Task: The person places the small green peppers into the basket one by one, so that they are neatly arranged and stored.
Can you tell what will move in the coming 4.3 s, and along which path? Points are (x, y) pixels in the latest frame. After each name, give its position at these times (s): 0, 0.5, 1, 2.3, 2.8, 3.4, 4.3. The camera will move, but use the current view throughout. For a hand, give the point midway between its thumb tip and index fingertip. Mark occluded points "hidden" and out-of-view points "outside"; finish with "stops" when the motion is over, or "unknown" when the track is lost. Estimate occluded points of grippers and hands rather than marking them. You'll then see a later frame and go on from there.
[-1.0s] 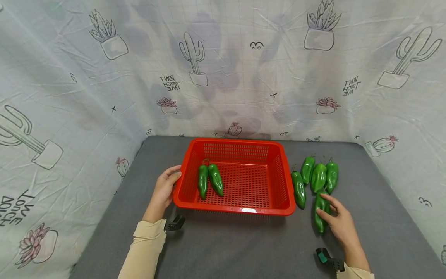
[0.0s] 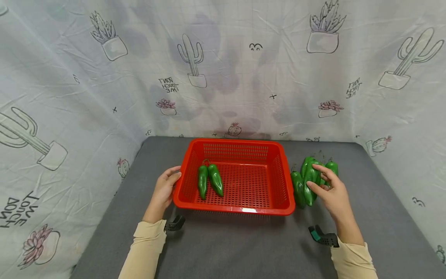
green pepper: (311, 184) (305, 175) (294, 167) (251, 150) (237, 148) (231, 162) (227, 175)
right hand: (310, 174) (303, 167) (292, 159) (247, 142) (231, 141) (224, 154) (219, 170)

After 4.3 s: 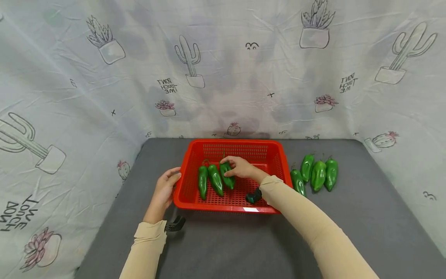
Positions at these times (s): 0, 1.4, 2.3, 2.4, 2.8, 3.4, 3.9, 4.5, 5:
right hand: (219, 170) (218, 173) (224, 158) (226, 155) (240, 148) (275, 136) (296, 142) (324, 156) (331, 162)

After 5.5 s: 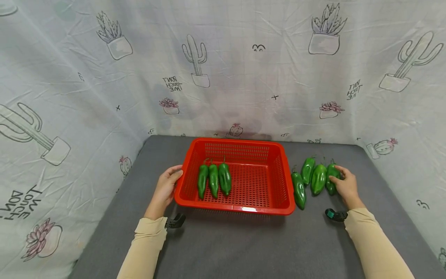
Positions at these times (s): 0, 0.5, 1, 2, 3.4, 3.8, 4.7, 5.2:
green pepper: (332, 179) (333, 179) (335, 179) (319, 157) (289, 149) (274, 152) (251, 153) (244, 158)
right hand: (333, 171) (331, 172) (334, 171) (318, 150) (286, 143) (271, 145) (246, 146) (238, 152)

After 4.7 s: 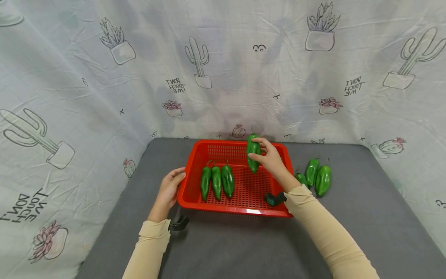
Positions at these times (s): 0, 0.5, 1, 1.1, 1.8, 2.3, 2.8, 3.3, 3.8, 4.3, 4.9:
green pepper: (254, 153) (246, 158) (243, 164) (242, 164) (240, 174) (239, 180) stops
right hand: (248, 147) (241, 153) (236, 159) (236, 160) (234, 171) (234, 176) (232, 176) (233, 171) (236, 166) (244, 149) (286, 133)

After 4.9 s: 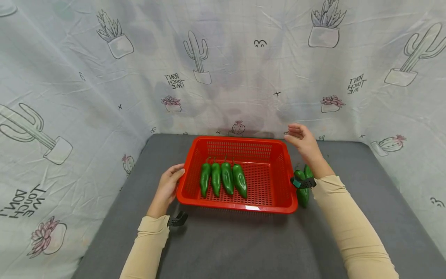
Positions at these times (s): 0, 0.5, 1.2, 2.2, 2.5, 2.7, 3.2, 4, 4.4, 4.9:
light green pepper: (322, 178) (322, 178) (322, 178) (322, 179) (323, 178) (324, 177) (321, 169) (308, 156) (300, 151) (284, 148)
right hand: (286, 131) (313, 146) (331, 165) (319, 170) (321, 170) (323, 169) (321, 159) (305, 147) (297, 142) (280, 139)

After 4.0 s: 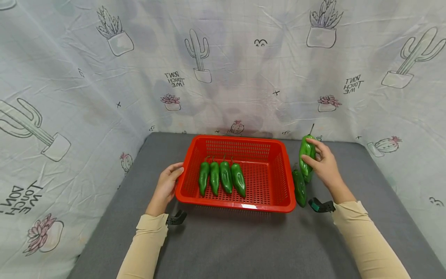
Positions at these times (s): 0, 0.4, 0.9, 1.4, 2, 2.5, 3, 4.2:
light green pepper: (307, 156) (300, 150) (284, 147) (266, 151) (254, 158) (250, 165) (249, 172) (248, 180)
right hand: (304, 147) (296, 142) (280, 139) (260, 143) (248, 151) (243, 159) (241, 165) (240, 176)

